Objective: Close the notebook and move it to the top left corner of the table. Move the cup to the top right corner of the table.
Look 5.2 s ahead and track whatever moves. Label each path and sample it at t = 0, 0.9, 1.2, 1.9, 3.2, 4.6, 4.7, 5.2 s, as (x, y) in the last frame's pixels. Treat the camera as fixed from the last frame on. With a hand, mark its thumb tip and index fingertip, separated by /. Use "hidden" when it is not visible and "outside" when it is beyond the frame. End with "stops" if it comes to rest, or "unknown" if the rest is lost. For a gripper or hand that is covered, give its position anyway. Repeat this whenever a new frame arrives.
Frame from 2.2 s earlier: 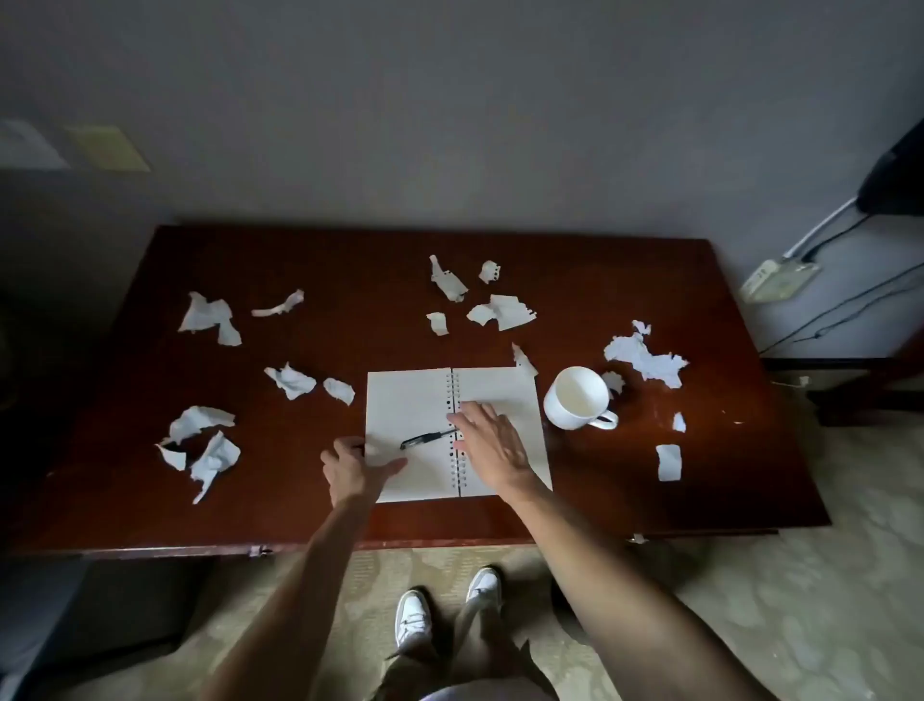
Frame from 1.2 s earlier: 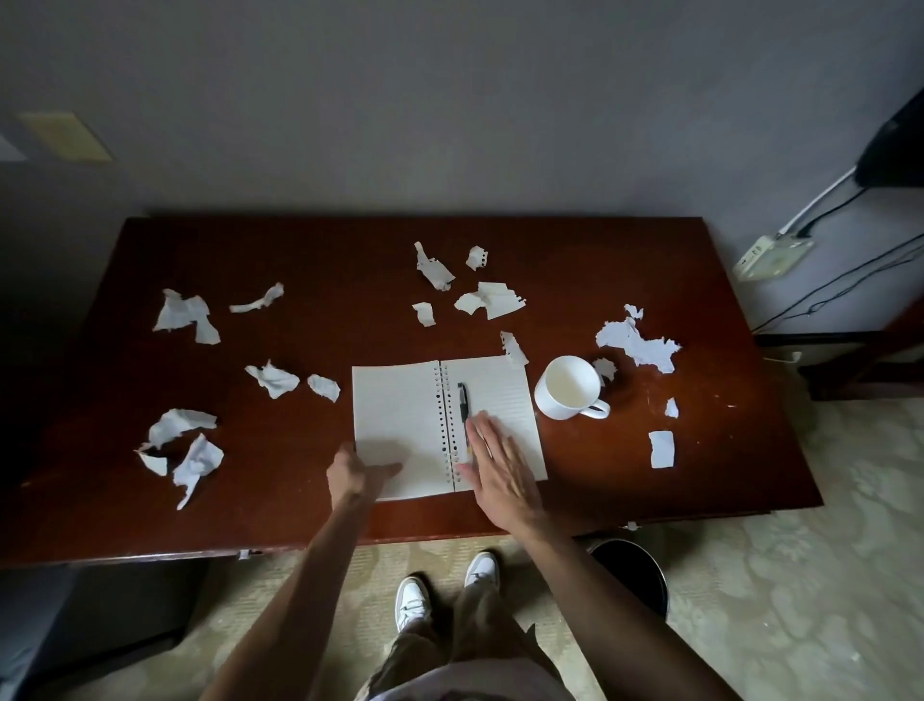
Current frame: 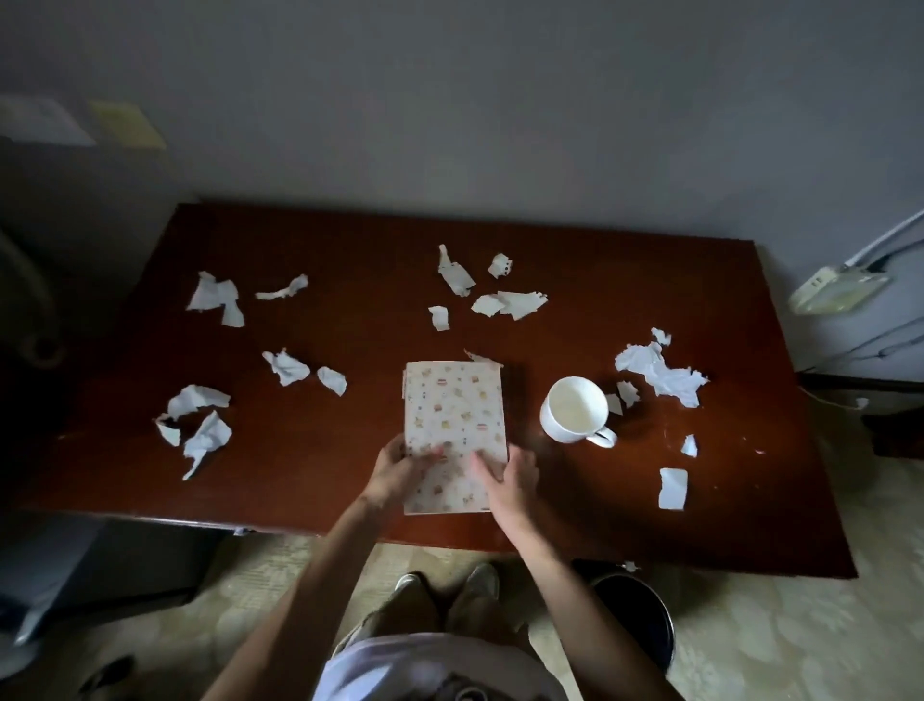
patterned spiral notebook: (455, 435) (231, 313) (208, 269) (204, 275) (202, 261) stops
perforated paper scrap: (482, 358) (265, 248) (242, 210) (236, 210) (295, 246) stops
wide torn paper scrap: (211, 292) (211, 292) (211, 292) (211, 292) (244, 305) (284, 313) stops
left hand: (446, 453)/(431, 443) (198, 304)/(189, 300) (177, 260)/(172, 259) (173, 272)/(157, 254) (185, 265)/(168, 239) (334, 387)/(341, 390) (376, 424)/(384, 417) (575, 454)/(554, 396)
right hand: (468, 449)/(499, 450) (235, 332)/(256, 329) (203, 280)/(228, 283) (216, 228)/(234, 211) (242, 336)/(275, 311) (400, 417)/(406, 412) (453, 424)/(462, 419) (601, 432)/(604, 446)

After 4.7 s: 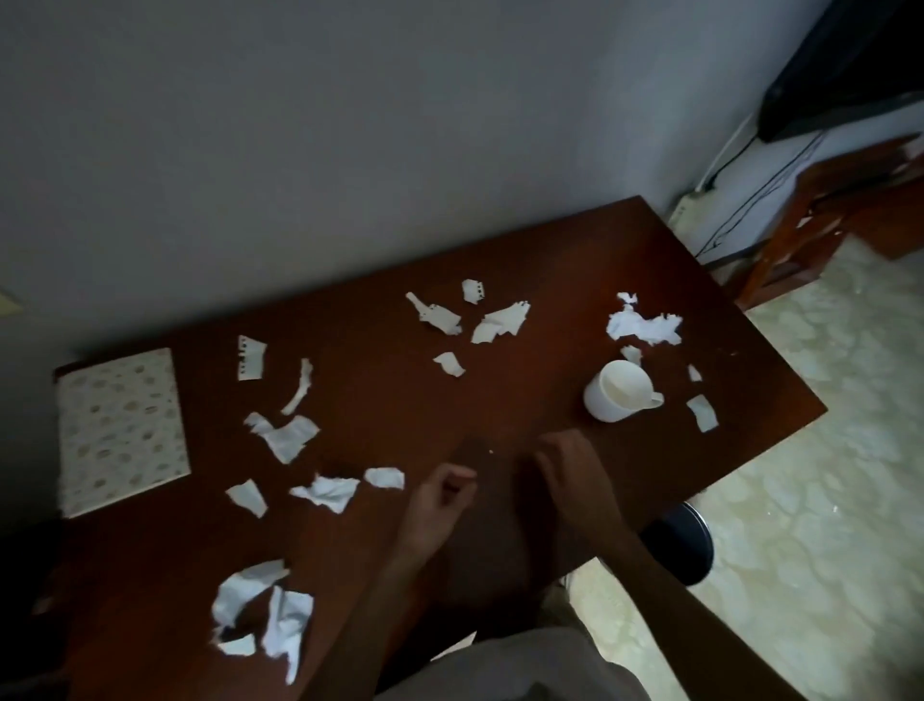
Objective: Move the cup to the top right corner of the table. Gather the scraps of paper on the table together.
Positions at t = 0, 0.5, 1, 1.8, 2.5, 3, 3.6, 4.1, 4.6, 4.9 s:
white mug: (619, 392) (597, 395) (627, 323) (634, 212) stops
bunch of crumpled paper scraps: (644, 327) (644, 327) (644, 327) (644, 327) (644, 327) (645, 324) (563, 372) (547, 390) (555, 396) (555, 396)
torn notebook paper scraps: (458, 319) (458, 319) (458, 319) (458, 319) (458, 319) (458, 319) (458, 319) (458, 319) (440, 320) (470, 364)
left hand: (473, 494)/(474, 484) (635, 425)/(587, 385) (650, 353)/(622, 305) (642, 234)/(628, 201) (584, 411)/(572, 396) (540, 533)/(518, 505) (511, 465)/(491, 441) stops
right hand: (543, 455)/(542, 446) (655, 397)/(653, 406) (674, 331)/(680, 341) (656, 216)/(662, 223) (668, 387)/(687, 356) (621, 344)/(638, 318) (590, 331)/(596, 304) (545, 359)/(537, 331) (453, 325)/(434, 309) (486, 350)/(465, 333)

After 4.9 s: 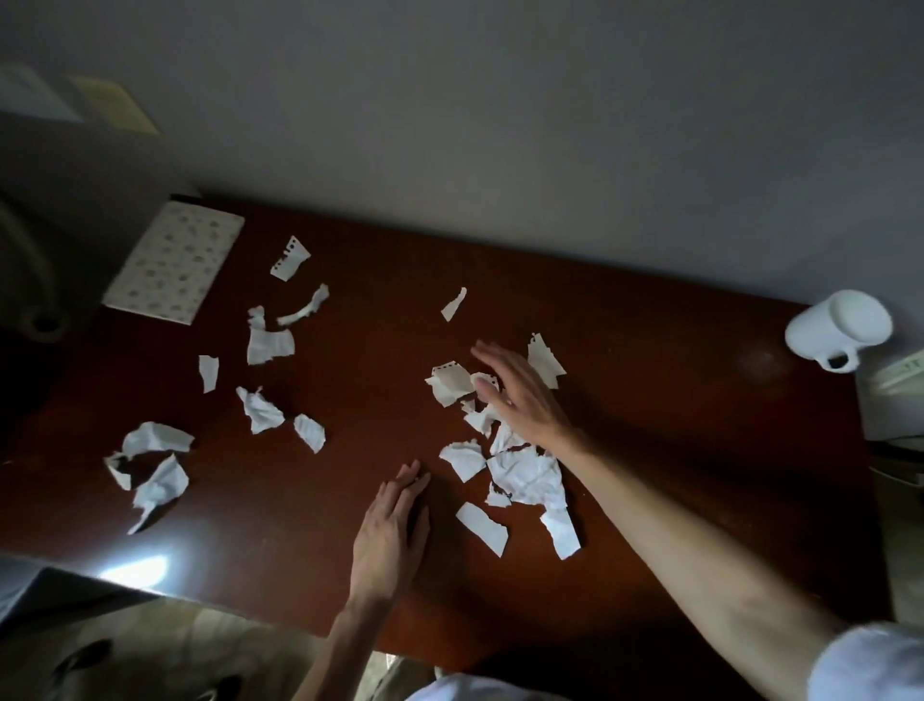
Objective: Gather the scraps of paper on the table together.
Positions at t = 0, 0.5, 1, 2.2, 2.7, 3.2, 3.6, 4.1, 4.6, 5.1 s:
bunch of crumpled paper scraps: (523, 471) (523, 471) (523, 471) (476, 453) (451, 441) (442, 427) (435, 429) (431, 428) (409, 438) (456, 448)
perforated paper scrap: (290, 259) (290, 259) (290, 253) (429, 402) (429, 402) (429, 402) (429, 402) hidden hidden hidden
wide torn paper scrap: (267, 340) (267, 340) (267, 340) (357, 361) (365, 417) (365, 417) (365, 417) (365, 417) (365, 417) hidden
crumpled paper scrap: (260, 411) (260, 411) (260, 411) (266, 422) (281, 452) (281, 452) (281, 452) (281, 452) (281, 452) hidden
curled paper scraps: (154, 467) (154, 467) (154, 467) (154, 467) (154, 467) (154, 467) (302, 438) (336, 467) (342, 456) hidden
torn notebook paper scraps: (461, 383) (443, 389) (446, 421) hidden hidden hidden hidden hidden hidden hidden
left hand: (423, 508)/(425, 473) (418, 505)/(425, 473) (289, 257)/(279, 236) (374, 387)/(365, 355) (248, 369)/(239, 352) (227, 406)/(226, 377) (296, 442)/(291, 411) outside (304, 446)/(283, 420) (394, 379)/(389, 349)
right hand: (476, 379)/(476, 349) (436, 400)/(432, 368) (429, 390)/(439, 360) (447, 406)/(473, 370) (440, 406)/(464, 370) (453, 420)/(481, 387) (452, 442)/(474, 403) (447, 436)/(467, 393) (425, 431)/(444, 395) (510, 465)/(557, 416)

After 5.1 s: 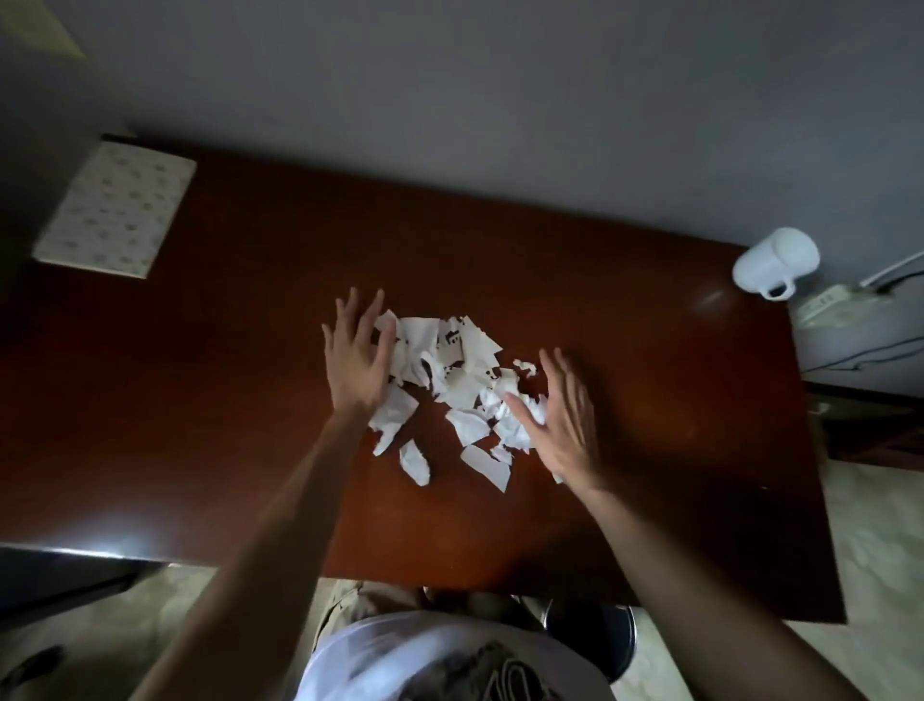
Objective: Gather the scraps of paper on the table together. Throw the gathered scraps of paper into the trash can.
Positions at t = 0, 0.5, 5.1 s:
bunch of crumpled paper scraps: (455, 383) (451, 409) hidden
left hand: (389, 320)/(378, 293) (452, 387)/(461, 362) unknown
right hand: (510, 393)/(547, 349) (459, 416)/(506, 361) unknown

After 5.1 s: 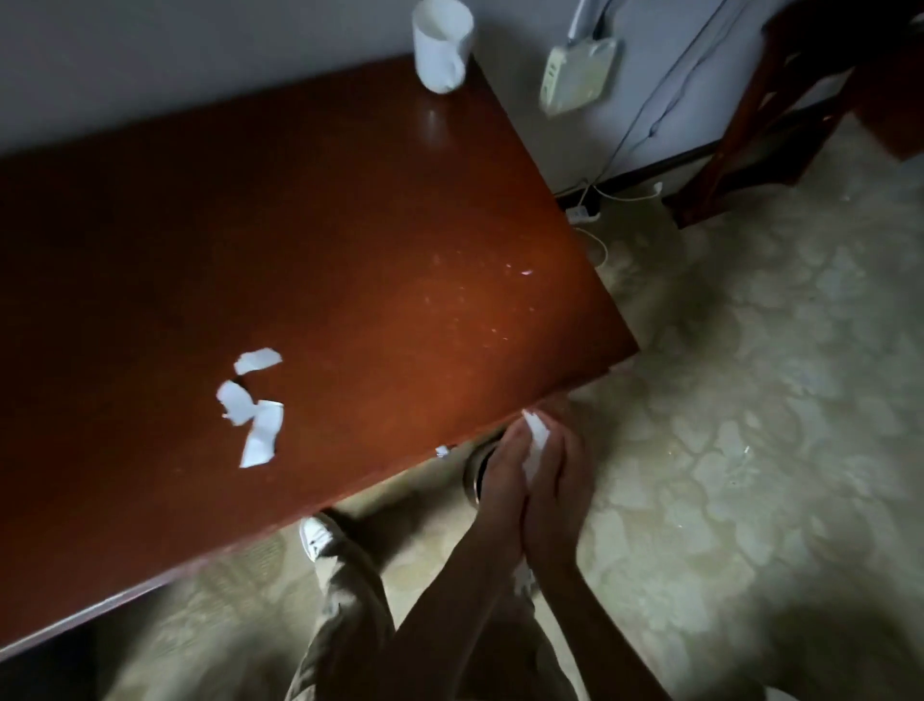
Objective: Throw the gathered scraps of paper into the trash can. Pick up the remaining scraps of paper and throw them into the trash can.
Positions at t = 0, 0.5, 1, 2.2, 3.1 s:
few small paper scraps: (253, 406) hidden hidden (250, 404) (516, 495)

